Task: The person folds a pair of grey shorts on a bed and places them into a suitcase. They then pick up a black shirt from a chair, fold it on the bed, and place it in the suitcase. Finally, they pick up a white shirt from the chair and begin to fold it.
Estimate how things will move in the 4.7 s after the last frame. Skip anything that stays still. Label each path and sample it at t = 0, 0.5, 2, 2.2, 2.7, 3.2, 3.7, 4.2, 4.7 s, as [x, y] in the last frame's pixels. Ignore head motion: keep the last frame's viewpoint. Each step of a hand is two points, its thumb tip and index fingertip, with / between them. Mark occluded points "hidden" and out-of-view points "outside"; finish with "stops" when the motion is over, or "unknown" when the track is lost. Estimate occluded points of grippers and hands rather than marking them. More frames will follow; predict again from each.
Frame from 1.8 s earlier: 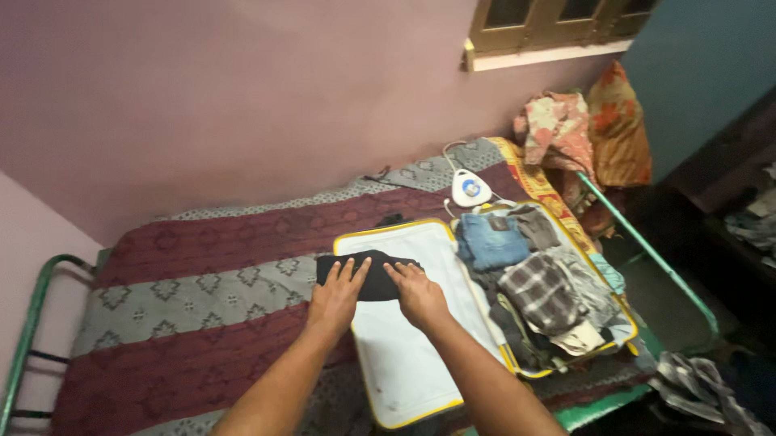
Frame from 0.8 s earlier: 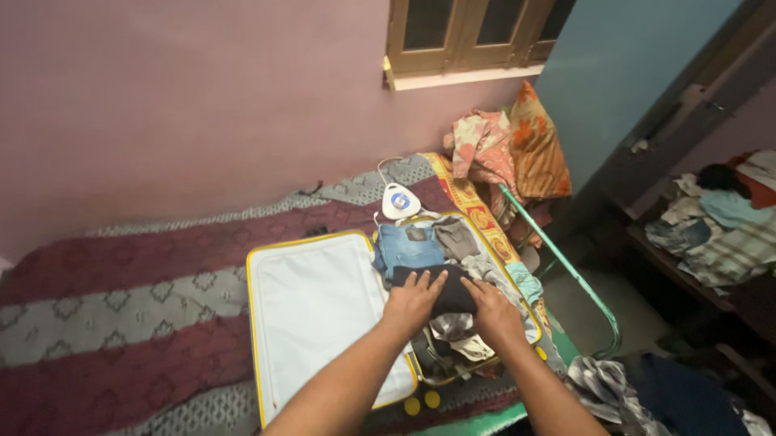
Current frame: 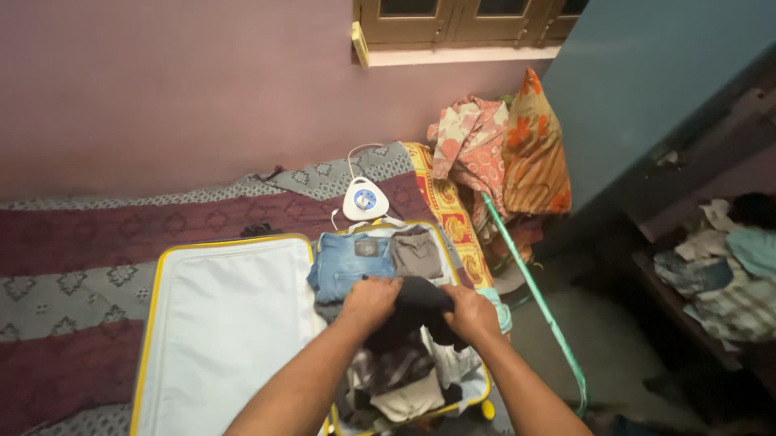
folded black shirt: [418, 302] [428, 214] [416, 263] stops
left hand: [391, 300]/[398, 282] [406, 232]/[418, 204] [402, 404]/[413, 362] [444, 430]/[463, 387] outside outside outside outside outside
right hand: [445, 313]/[443, 287] [457, 241]/[448, 208] outside/[490, 425] outside outside outside outside outside outside

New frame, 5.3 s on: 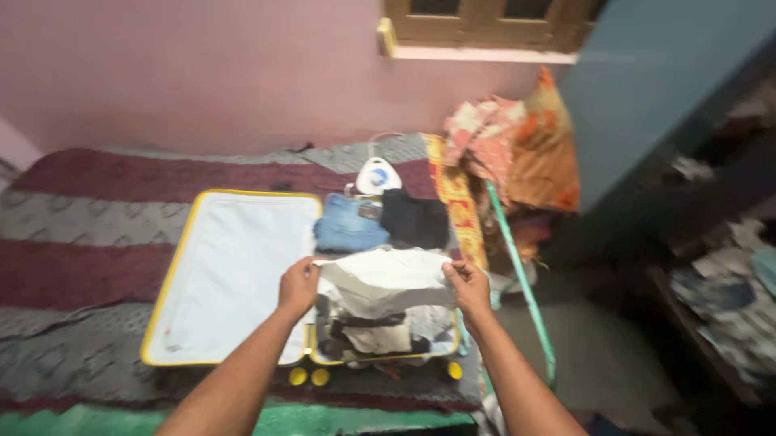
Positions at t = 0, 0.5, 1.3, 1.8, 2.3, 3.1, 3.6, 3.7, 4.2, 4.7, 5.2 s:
white cloth: [384, 281] [281, 267] [277, 256] [274, 214] [264, 240] [220, 160] [175, 223] [170, 230] [218, 224] [224, 222] [258, 215]
left hand: [316, 265]/[320, 260] [168, 266]/[174, 258] [255, 236]/[259, 226] [257, 212]/[280, 216] [264, 216]/[284, 219] [113, 105]/[136, 109] [183, 197]/[216, 191] [181, 188]/[219, 181] [165, 177]/[223, 174] [115, 166]/[196, 175] [187, 198]/[188, 195]
right hand: [446, 267]/[445, 267] [375, 235]/[376, 238] [297, 191]/[305, 206] [276, 207]/[285, 204] [267, 217]/[273, 213] [325, 125]/[330, 130] [197, 297]/[188, 287] [197, 305]/[191, 296] [312, 210]/[285, 240] [319, 174]/[311, 189] [345, 192]/[358, 182]

